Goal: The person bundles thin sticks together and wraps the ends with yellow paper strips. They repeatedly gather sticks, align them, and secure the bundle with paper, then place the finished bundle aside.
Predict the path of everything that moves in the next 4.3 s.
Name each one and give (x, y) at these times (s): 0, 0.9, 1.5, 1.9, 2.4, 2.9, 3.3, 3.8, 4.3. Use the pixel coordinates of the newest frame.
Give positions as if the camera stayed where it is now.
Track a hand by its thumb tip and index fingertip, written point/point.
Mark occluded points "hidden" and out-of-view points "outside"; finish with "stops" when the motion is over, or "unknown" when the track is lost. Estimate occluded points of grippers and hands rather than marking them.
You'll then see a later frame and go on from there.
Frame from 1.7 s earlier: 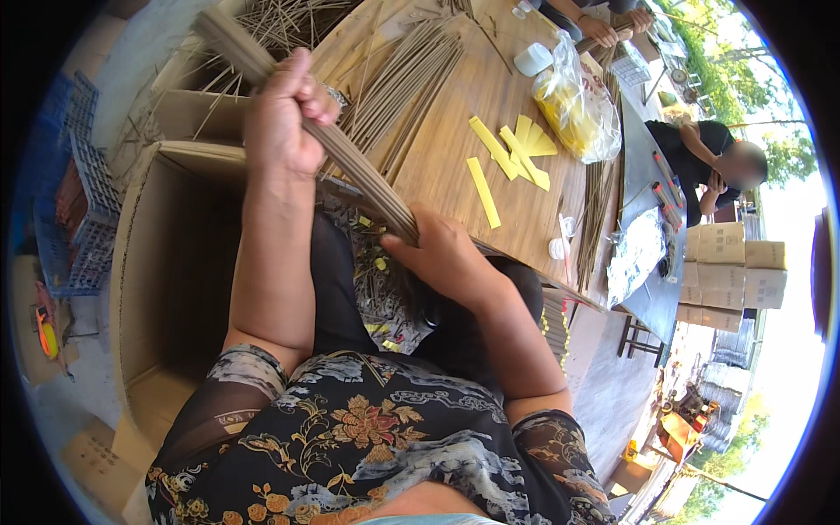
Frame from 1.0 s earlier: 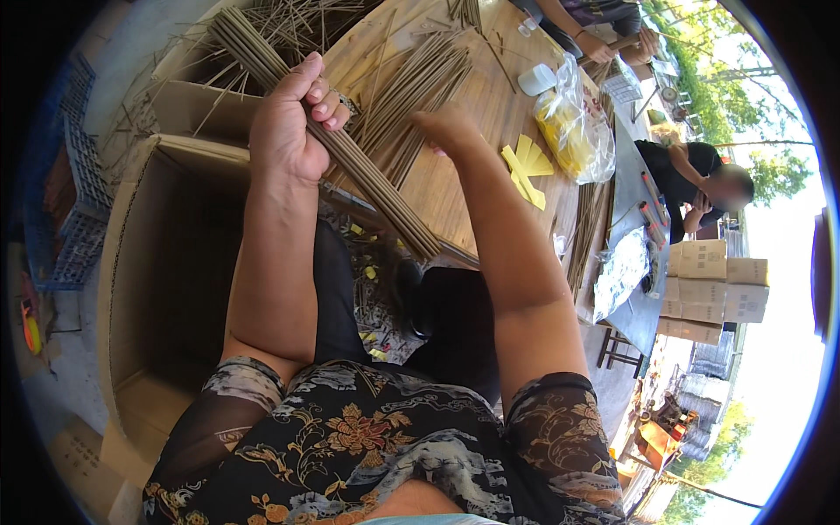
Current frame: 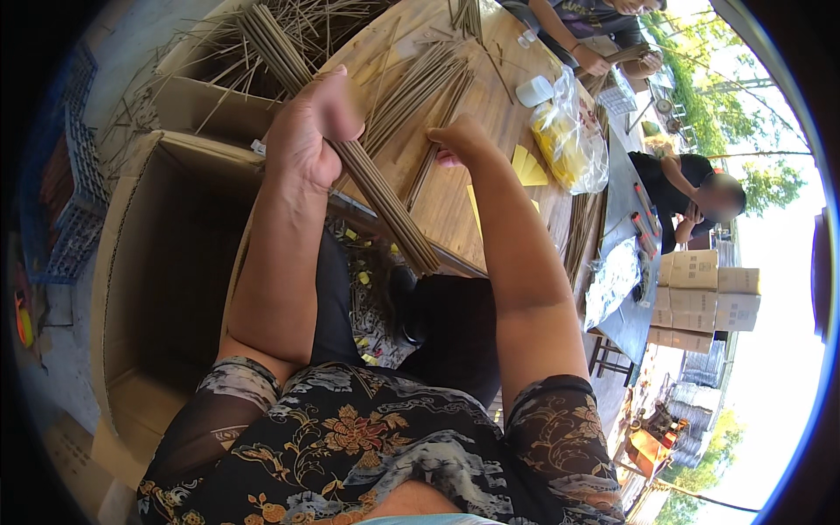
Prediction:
thick bundle of brown sticks: (341, 142) (356, 144) (356, 142) (365, 148) (408, 161) (495, 135) (505, 130) (488, 129) (472, 110)
small bunch of brown sticks: (440, 138) (457, 142) (467, 135) (488, 146) hidden hidden hidden hidden hidden
left hand: (338, 70)/(338, 79) (367, 75)/(353, 93) (362, 73)/(349, 95) (378, 82)/(367, 100) (417, 104)/(431, 116) (565, 123)/(560, 104) (550, 158)/(544, 128) (535, 152)/(534, 127) (536, 140)/(531, 122)
right hand: (431, 135)/(439, 144) (449, 142)/(457, 146) (458, 133)/(467, 142) (477, 131)/(473, 136) (434, 177)/(439, 182) (452, 206)/(487, 155) (450, 175)/(486, 135) (446, 173)/(481, 135) (429, 191)/(432, 175)

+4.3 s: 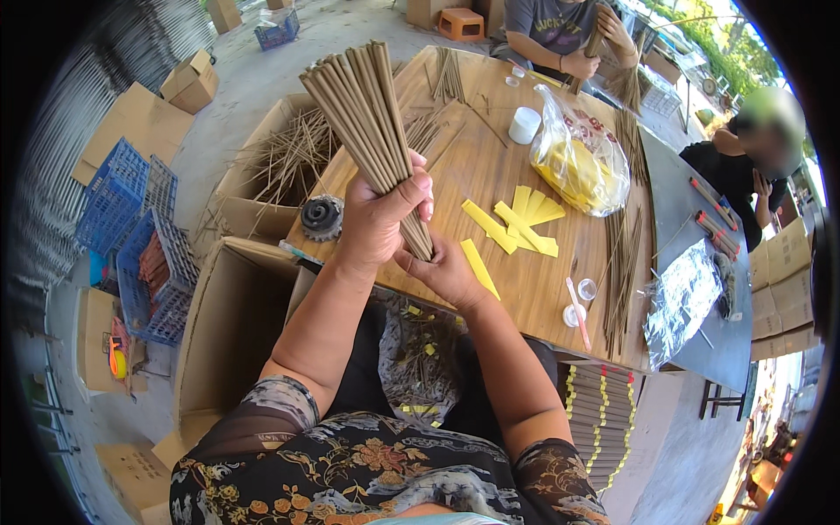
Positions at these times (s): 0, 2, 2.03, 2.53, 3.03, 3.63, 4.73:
thick bundle of brown sticks: (390, 177) (404, 305) (404, 304) (397, 292) (387, 297) (390, 289) (384, 286)
left hand: (426, 180)/(422, 166) (399, 216)/(398, 233) (398, 214)/(397, 230) (379, 205)/(376, 220) (384, 220)/(382, 239) (400, 222)/(395, 233) (383, 218)/(385, 226)
right hand: (399, 256)/(406, 242) (397, 352)/(413, 359) (397, 352)/(414, 358) (413, 345)/(431, 344) (381, 341)/(395, 351) (380, 332)/(393, 339) (379, 334)/(393, 339)

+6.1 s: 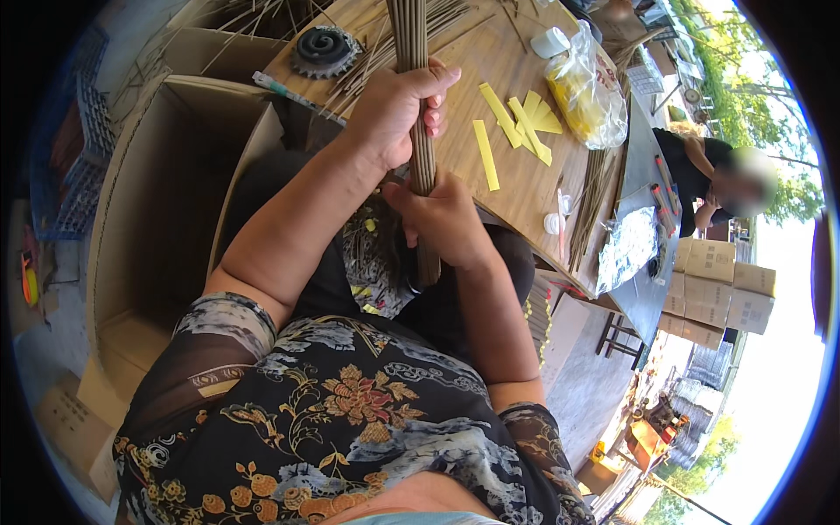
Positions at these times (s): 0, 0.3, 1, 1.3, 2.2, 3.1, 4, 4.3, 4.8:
thick bundle of brown sticks: (420, 134) (416, 131) (414, 131) (415, 136) (413, 131) (407, 115) (357, 90) (373, 98) (381, 103)
single brown stick: hidden hidden hidden hidden hidden hidden (461, 143) (484, 129) hidden
left hand: (452, 67)/(444, 76) (447, 73)/(437, 81) (445, 67)/(436, 83) (444, 58)/(426, 79) (447, 70)/(434, 86) (437, 52)/(423, 74) (345, 5)/(347, 28) (372, 15)/(368, 31) (396, 30)/(388, 46)
right hand: (392, 192)/(407, 201) (397, 178)/(412, 182) (391, 181)/(410, 187) (391, 193)/(402, 200) (390, 183)/(401, 196) (426, 165)/(442, 176) (505, 251)/(513, 253) (486, 138)/(483, 161) (415, 118)/(413, 104)

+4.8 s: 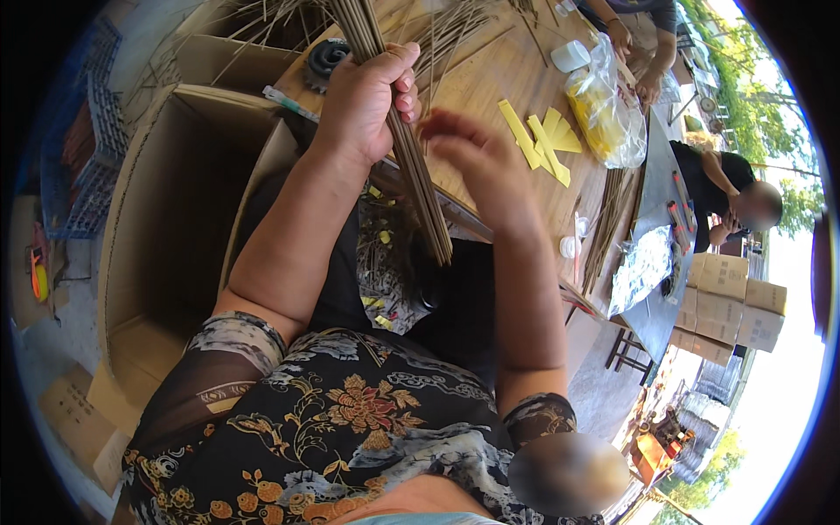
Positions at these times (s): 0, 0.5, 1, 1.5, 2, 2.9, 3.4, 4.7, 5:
thick bundle of brown sticks: (398, 125) (416, 138) (419, 144) (451, 133) (489, 151) (421, 242) (339, 244) (425, 302) (430, 286)
single brown stick: hidden hidden hidden (423, 91) (390, 69) hidden hidden hidden hidden
left hand: (413, 46)/(405, 64) (447, 68)/(444, 81) (449, 64)/(441, 83) (450, 92)/(473, 62) outside (476, 79)/(464, 146) (336, 4)/(322, 114) (471, 165)/(466, 196) (486, 205)/(463, 234)
right hand: (433, 141)/(431, 124) (390, 189)/(406, 194) (392, 195)/(406, 205) (420, 183)/(439, 185) (449, 231)/(464, 239) (411, 355)/(424, 343) (503, 296)/(507, 271) (395, 362)/(412, 357) (391, 342)/(410, 339)

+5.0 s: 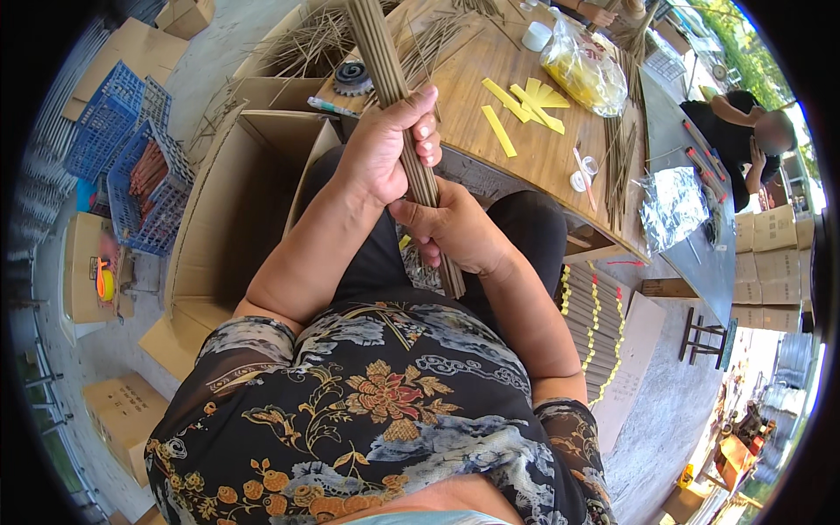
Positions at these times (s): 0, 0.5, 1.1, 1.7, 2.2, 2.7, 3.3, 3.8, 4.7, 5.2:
thick bundle of brown sticks: (412, 151) (379, 132) (313, 105) (343, 113) (376, 120) (390, 129) (388, 136) (379, 131) (383, 136) (316, 111)
single brown stick: hidden hidden (450, 219) (438, 78) (455, 88) stops
left hand: (426, 86)/(424, 111) (381, 66)/(380, 101) (273, 49)/(277, 71) (325, 61)/(323, 85) (378, 63)/(380, 85) (402, 75)/(399, 101) (400, 89)/(406, 116) (383, 72)/(385, 104) (391, 79)/(392, 106) (280, 51)/(288, 81)
right hand: (394, 208)/(415, 218) (415, 193)/(428, 190) (472, 241)/(480, 239) (440, 86)/(448, 92) (384, 168)/(412, 169) (403, 190)/(420, 185) (402, 191)/(414, 181) (406, 185)/(430, 168) (412, 186)/(424, 183) (493, 254)/(502, 251)

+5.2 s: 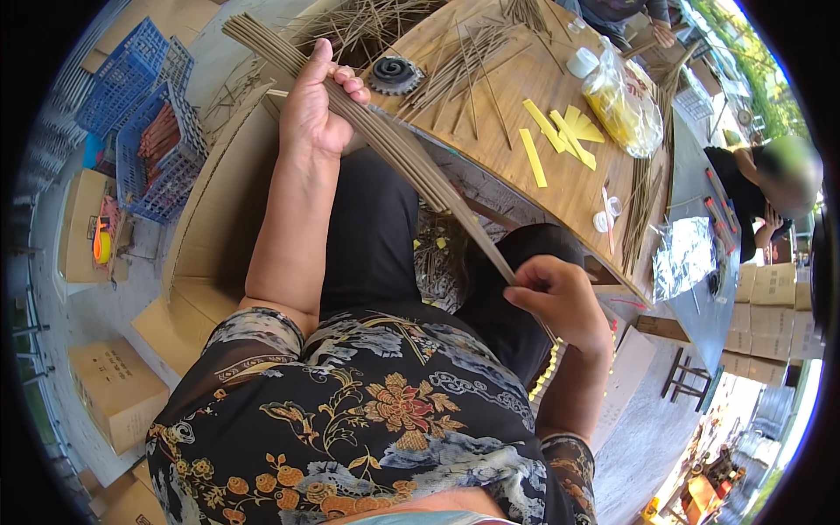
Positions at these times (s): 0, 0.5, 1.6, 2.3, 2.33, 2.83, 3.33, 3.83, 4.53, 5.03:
thick bundle of brown sticks: (352, 112) (395, 121) (412, 137) (367, 112) (359, 110) (355, 107) (373, 112) (374, 113) (372, 116) (376, 121)
single brown stick: (488, 247) (506, 107) (507, 97) stops
single brown stick: hidden hidden hidden (470, 224) (470, 224) (517, 144) (466, 153) (380, 81) (375, 86) hidden
left hand: (321, 37)/(325, 72) (393, 62)/(394, 94) (421, 73)/(422, 119) (347, 40)/(353, 82) (334, 37)/(342, 79) (333, 43)/(340, 79) (349, 56)/(368, 90) (344, 60)/(378, 88) (349, 62)/(381, 87) (354, 59)/(385, 78)
right hand: (514, 292)/(522, 289) (504, 107)/(510, 122) (415, 212)/(441, 211) (475, 234)/(491, 233) (484, 242)/(498, 240) (517, 148)/(519, 161) (466, 170)/(475, 163) (443, 200)/(448, 177) (438, 210)/(442, 181) (417, 218)/(447, 175)

